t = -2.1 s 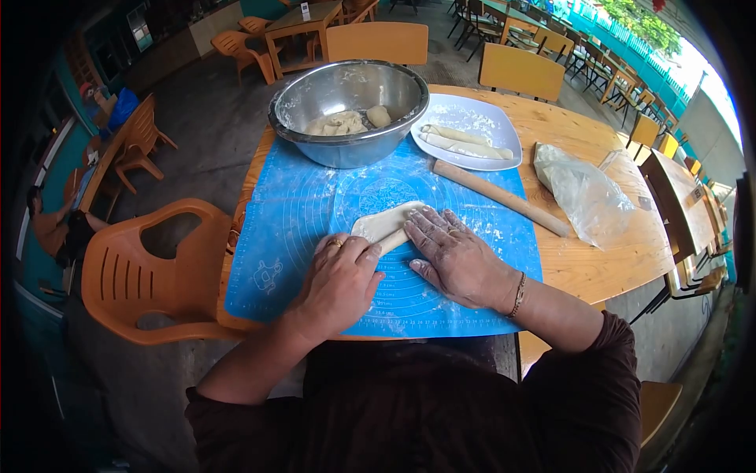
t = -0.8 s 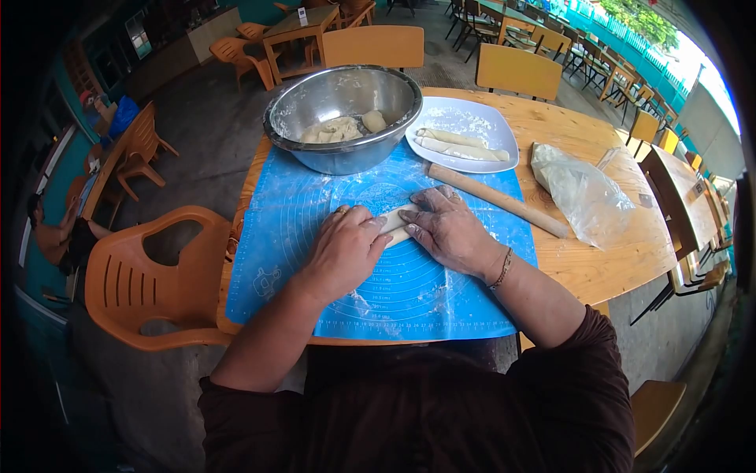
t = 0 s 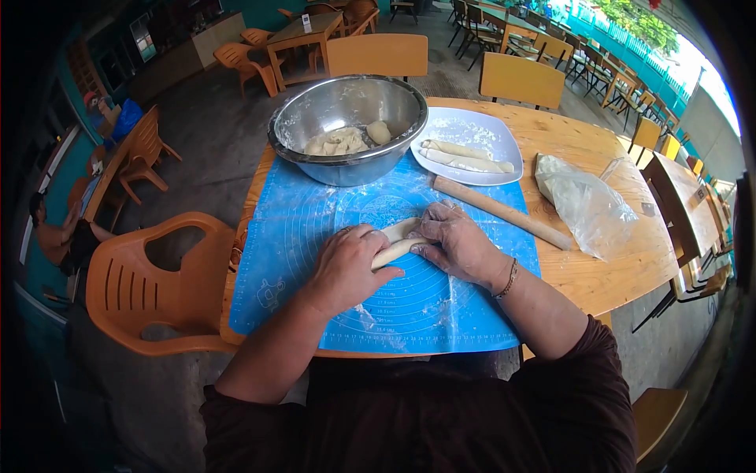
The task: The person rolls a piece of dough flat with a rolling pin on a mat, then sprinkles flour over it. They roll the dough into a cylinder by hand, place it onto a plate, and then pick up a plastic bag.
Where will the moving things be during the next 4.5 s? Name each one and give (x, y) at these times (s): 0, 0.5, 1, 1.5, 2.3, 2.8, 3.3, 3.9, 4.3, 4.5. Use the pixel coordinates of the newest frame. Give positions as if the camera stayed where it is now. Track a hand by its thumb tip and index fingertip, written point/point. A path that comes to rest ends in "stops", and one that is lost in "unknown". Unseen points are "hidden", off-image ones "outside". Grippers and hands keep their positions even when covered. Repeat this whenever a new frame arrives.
left hand: (395, 266)/(385, 250) (397, 265)/(384, 247) (391, 259)/(379, 245) (386, 254)/(375, 245) (383, 244)/(375, 234) (378, 246)/(370, 235) (381, 240)/(373, 226) (379, 246)/(371, 234) (380, 245)/(372, 233) (384, 236)/(377, 221)
right hand: (422, 256)/(414, 237) (425, 252)/(415, 234) (423, 253)/(415, 234) (421, 241)/(418, 228) (421, 238)/(415, 218) (417, 233)/(411, 218) stops

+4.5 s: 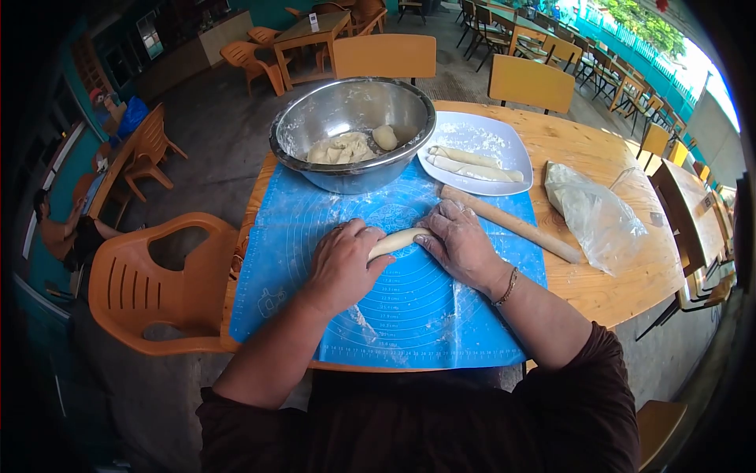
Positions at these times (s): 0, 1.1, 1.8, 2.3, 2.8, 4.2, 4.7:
piece of pale dough: (398, 241) (396, 235) (392, 231) (390, 233) (408, 288) stops
left hand: (388, 248)/(381, 233) (380, 252)/(371, 235) (373, 239)/(366, 224) (368, 234)/(364, 221) (389, 308)/(382, 293) (393, 297)/(399, 277) (384, 304)/(390, 300)
right hand: (421, 243)/(420, 226) (420, 239)/(424, 223) (420, 234)/(421, 219) (421, 234)/(419, 227) (434, 258)/(439, 265) (443, 292)/(438, 284) (445, 298)/(439, 288)

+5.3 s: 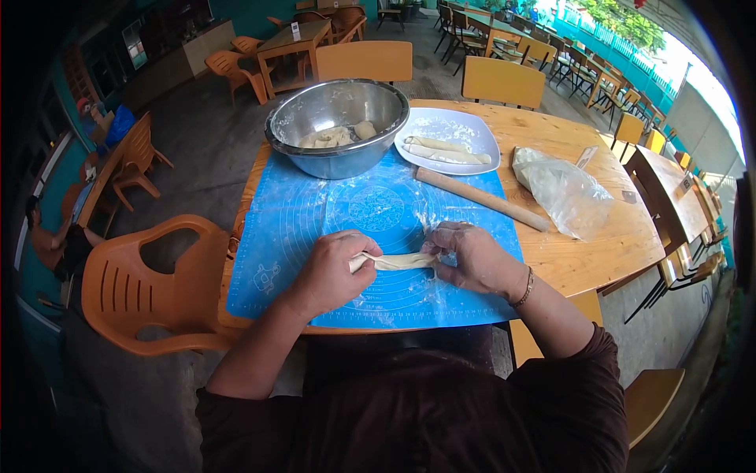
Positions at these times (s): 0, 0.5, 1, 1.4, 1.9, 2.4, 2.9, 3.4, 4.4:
piece of pale dough: (397, 261) (396, 267) (433, 276) (433, 265) (428, 250) (438, 243) (439, 223) (435, 209) (442, 276)
left hand: (370, 261)/(374, 253) (369, 271)/(368, 263) (406, 273)/(406, 268) (438, 338)/(432, 274) (444, 275)/(416, 219) (449, 318)/(430, 241) (445, 258)/(421, 195) (444, 246)/(425, 192) (433, 300)/(432, 253)
right hand: (435, 269)/(426, 249) (429, 269)/(425, 251) (485, 277)/(484, 264) (442, 328)/(440, 273) (442, 260)/(447, 216) (448, 291)/(455, 240) (452, 246)/(463, 199) (449, 235)/(448, 196) (458, 306)/(459, 261)

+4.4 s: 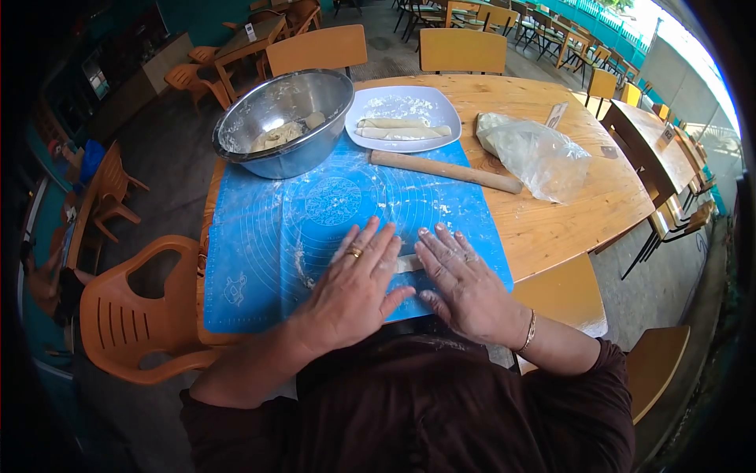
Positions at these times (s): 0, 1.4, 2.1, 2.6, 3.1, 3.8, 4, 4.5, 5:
piece of pale dough: (406, 264) (398, 209) (393, 212) (402, 275) (407, 275) (398, 269) (396, 268) (393, 247) (382, 244)
left hand: (400, 291)/(392, 241) (432, 259)/(398, 191) (368, 223)/(367, 211) (371, 275)/(368, 250) (381, 288)/(387, 266) (374, 281)/(372, 264) (377, 276)/(376, 258) (374, 249)/(375, 234) (383, 253)/(381, 237)
right hand: (428, 294)/(422, 245) (417, 236)/(415, 193) (430, 212)/(424, 201) (450, 268)/(437, 241) (441, 279)/(420, 257) (438, 254)/(438, 247) (429, 271)/(421, 247) (424, 249)/(413, 225) (402, 247)/(398, 236)

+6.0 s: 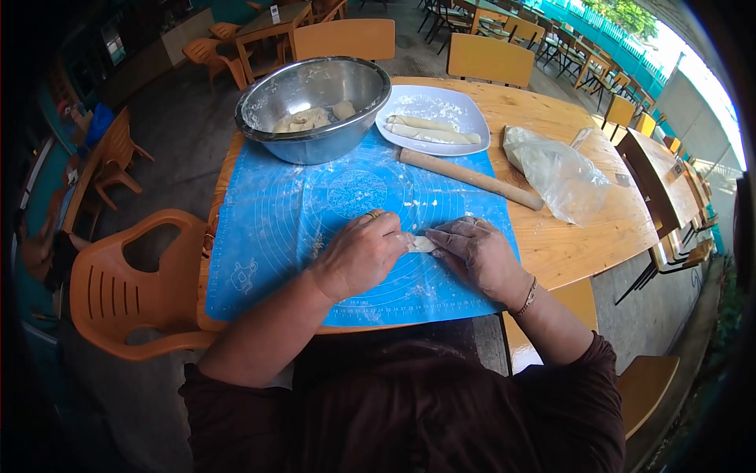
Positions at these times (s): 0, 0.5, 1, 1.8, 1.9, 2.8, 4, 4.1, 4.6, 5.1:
piece of pale dough: (419, 244) (424, 244) (432, 243) (433, 243) (430, 244) (435, 245) (432, 249) (431, 252) (419, 244) (428, 242)
left hand: (405, 248)/(404, 244) (421, 234)/(419, 224) (428, 258)/(430, 225) (417, 253)/(416, 225) (418, 255)/(418, 228) (409, 250)/(421, 235) (415, 251)/(421, 231) (423, 260)/(430, 239) (406, 249)/(406, 241) (417, 270)/(423, 224)
right hand: (441, 256)/(430, 233) (442, 255)/(437, 235) (452, 251)/(450, 215) (465, 233)/(458, 214) (455, 235)/(448, 220) (461, 261)/(457, 250) (465, 258)/(458, 232) (447, 262)/(438, 230) (430, 271)/(427, 233) (447, 266)/(440, 237)

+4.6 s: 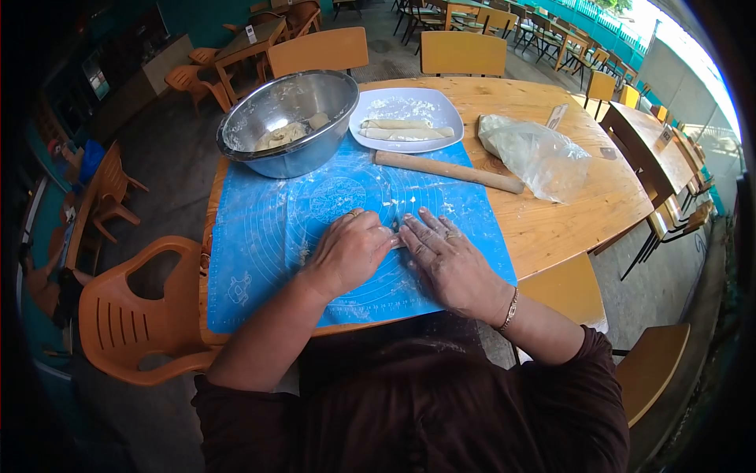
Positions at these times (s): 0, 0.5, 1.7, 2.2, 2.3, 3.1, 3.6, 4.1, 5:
piece of pale dough: (399, 240) (408, 238) (399, 247) (404, 247) (398, 260) (366, 220) (370, 226) (352, 238) (336, 220)
left hand: (388, 247)/(387, 239) (401, 265)/(401, 221) (394, 260)/(386, 242) (408, 262)/(405, 249) (402, 252)/(405, 247) (354, 225)/(351, 222) (354, 240)/(357, 227) (352, 247)/(343, 228) (344, 224)/(346, 215)
right hand: (412, 265)/(406, 229) (429, 259)/(419, 231) (409, 260)/(407, 236) (419, 263)/(418, 244) (422, 270)/(418, 249) (379, 224)/(376, 207) (392, 234)/(386, 214) (369, 242)/(355, 232) (361, 232)/(342, 216)

